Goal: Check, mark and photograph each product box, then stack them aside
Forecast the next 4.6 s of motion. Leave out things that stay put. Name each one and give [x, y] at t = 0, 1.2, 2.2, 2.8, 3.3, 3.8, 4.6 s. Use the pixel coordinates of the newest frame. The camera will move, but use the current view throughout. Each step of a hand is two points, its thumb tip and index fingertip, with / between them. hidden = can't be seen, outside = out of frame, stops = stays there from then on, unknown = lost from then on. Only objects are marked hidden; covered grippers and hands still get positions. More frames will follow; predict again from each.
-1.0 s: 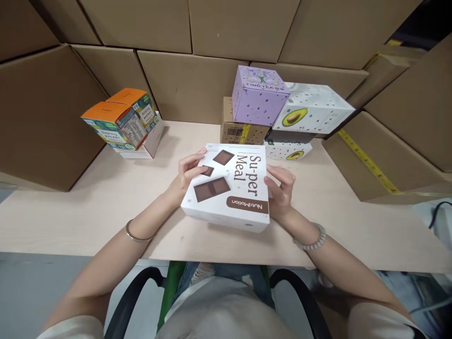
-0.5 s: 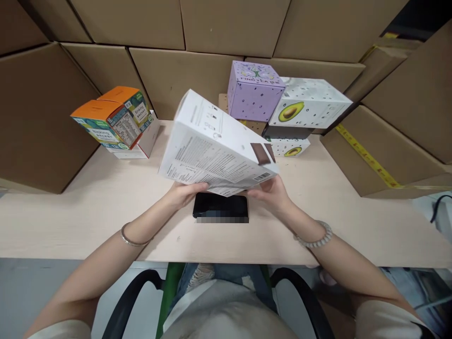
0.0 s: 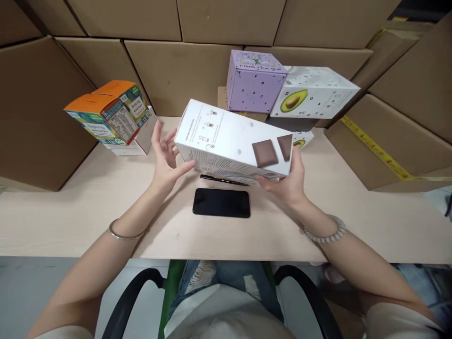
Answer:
white Super Meal box: [234, 143] [205, 160] hidden [199, 155] stops
black pen: [225, 180] [257, 176] [278, 199] [226, 184] [220, 182] stops
black smartphone: [222, 202] [222, 202] [222, 202] [222, 202] [220, 204] [225, 193] [243, 170]
left hand: [197, 170]/[167, 122] [194, 152]/[193, 141] unknown
right hand: [252, 173]/[271, 148] [268, 169]/[268, 170] [241, 177]/[240, 182] [249, 180]/[245, 183] [228, 219]/[228, 192] [232, 204]/[233, 180] [239, 198]/[268, 157]

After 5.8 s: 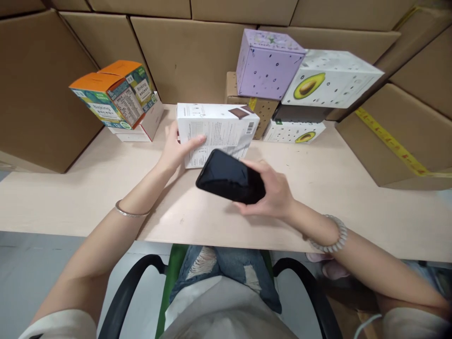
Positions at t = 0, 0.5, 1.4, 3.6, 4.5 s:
white Super Meal box: [216, 133] [267, 139] [303, 135] stops
black smartphone: [230, 177] [230, 207] [236, 197] [222, 192] [222, 192]
orange and teal Binking box: [106, 101] [106, 101] [106, 101] [234, 163] [235, 165]
left hand: [207, 139]/[194, 122] [253, 147]/[242, 121] [226, 118]/[214, 113] [222, 179]/[226, 157] [216, 177]/[233, 173]
right hand: [236, 198]/[241, 161] [239, 219]/[226, 193] [244, 210]/[234, 187] [227, 180]/[234, 155] [250, 164]/[239, 156]

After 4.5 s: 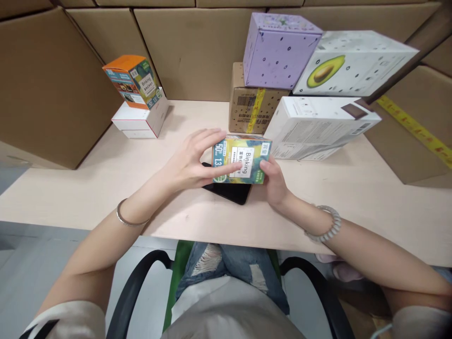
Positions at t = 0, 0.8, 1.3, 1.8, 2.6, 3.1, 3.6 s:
black pen: hidden [236, 168] [285, 185] [283, 188] [279, 193] [278, 198] [287, 190]
orange and teal Binking box: [242, 159] [220, 145] [218, 145] [233, 167] [230, 162] [235, 164] [238, 161]
left hand: [221, 174]/[239, 169] [220, 169]/[225, 142] [223, 173]/[222, 140] [233, 189]/[245, 165] [235, 185]/[237, 155] [226, 160]/[237, 149] [233, 190]/[238, 151]
right hand: [257, 158]/[245, 151] [241, 171]/[241, 168] [269, 168]/[277, 180] unknown

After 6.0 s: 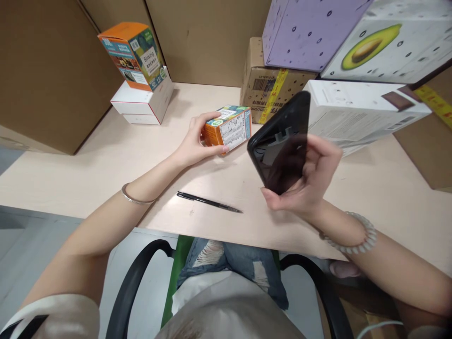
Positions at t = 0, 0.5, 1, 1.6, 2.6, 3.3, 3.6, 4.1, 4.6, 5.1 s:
black smartphone: [280, 144] [278, 143] [247, 158] [229, 184] [231, 170] [233, 163] [243, 167] stops
orange and teal Binking box: [227, 129] [227, 130] [229, 125] [277, 95] [382, 56] stops
orange and teal Binking box: [131, 57] [131, 57] [131, 57] [131, 57] [131, 57] [205, 95] [251, 133] [253, 141] stops
left hand: [228, 153]/[220, 116] [229, 158]/[222, 118] [227, 154]/[222, 119] [254, 130]/[254, 78] [185, 77]/[155, 55] [208, 106]/[187, 86] [243, 165]/[235, 112] [235, 163]/[240, 117] [238, 166]/[237, 116] [238, 171]/[237, 118]
right hand: [253, 189]/[288, 137] [252, 191]/[296, 130] [247, 190]/[255, 143] [238, 202]/[227, 172] [236, 184]/[232, 163] [241, 164]/[241, 146] [251, 169]/[245, 149] [268, 160]/[256, 130] [265, 160]/[259, 130] [244, 172]/[273, 133]

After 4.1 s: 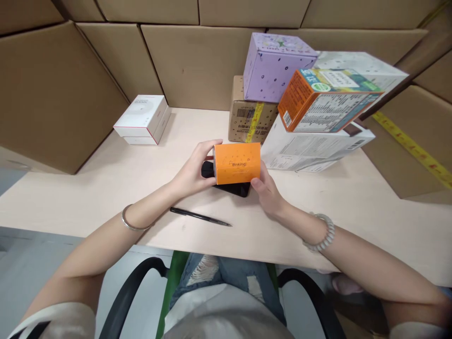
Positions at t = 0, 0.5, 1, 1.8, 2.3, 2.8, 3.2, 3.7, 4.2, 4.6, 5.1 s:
black pen: [201, 217] [201, 217] [201, 217] [201, 217] [195, 214] [289, 221] [279, 225] [281, 235] [269, 235] [273, 240] [246, 245]
orange and teal Binking box: [237, 163] [236, 163] [237, 165] [232, 159] [215, 148] [211, 164] [223, 176] [228, 182] [230, 188] [230, 188] [223, 176]
left hand: [224, 181]/[224, 143] [226, 183]/[223, 142] [228, 187]/[223, 144] [215, 166]/[220, 150] [204, 151]/[194, 134] [210, 150]/[205, 144] [223, 159]/[222, 154] [233, 190]/[226, 160] [231, 184]/[230, 164] [230, 181]/[231, 166] [221, 173]/[219, 152]
right hand: [249, 179]/[241, 152] [247, 179]/[244, 151] [231, 189]/[253, 156] [237, 183]/[258, 145] [221, 217]/[220, 210] [239, 198]/[240, 204] [239, 202]/[240, 203] [240, 203]/[237, 208] [239, 200]/[243, 205] [235, 199]/[237, 210] [234, 205]/[235, 216]

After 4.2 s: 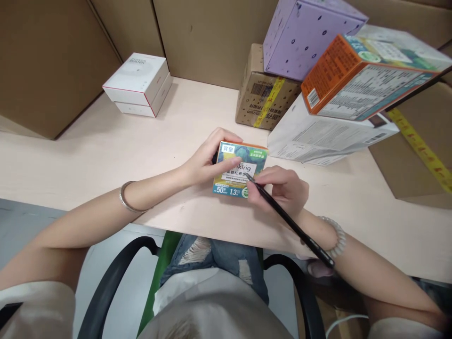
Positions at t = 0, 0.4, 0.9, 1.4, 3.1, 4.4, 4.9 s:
black pen: [290, 220] [293, 225] [255, 229] [206, 201] [208, 191] stops
black smartphone: [252, 168] [252, 168] [252, 168] [252, 168] [252, 151] [248, 156] [247, 159]
orange and teal Binking box: [239, 169] [240, 169] [234, 154] [215, 127] hidden [217, 124] [218, 123]
left hand: [241, 165]/[240, 144] [239, 162]/[242, 145] [232, 151]/[230, 128] [218, 132]/[204, 107] unknown
right hand: [248, 182]/[255, 188] [243, 182]/[246, 193] [240, 188]/[240, 200] [233, 191]/[228, 192] [241, 181]/[265, 142] [242, 186]/[270, 143] [245, 185]/[261, 145]

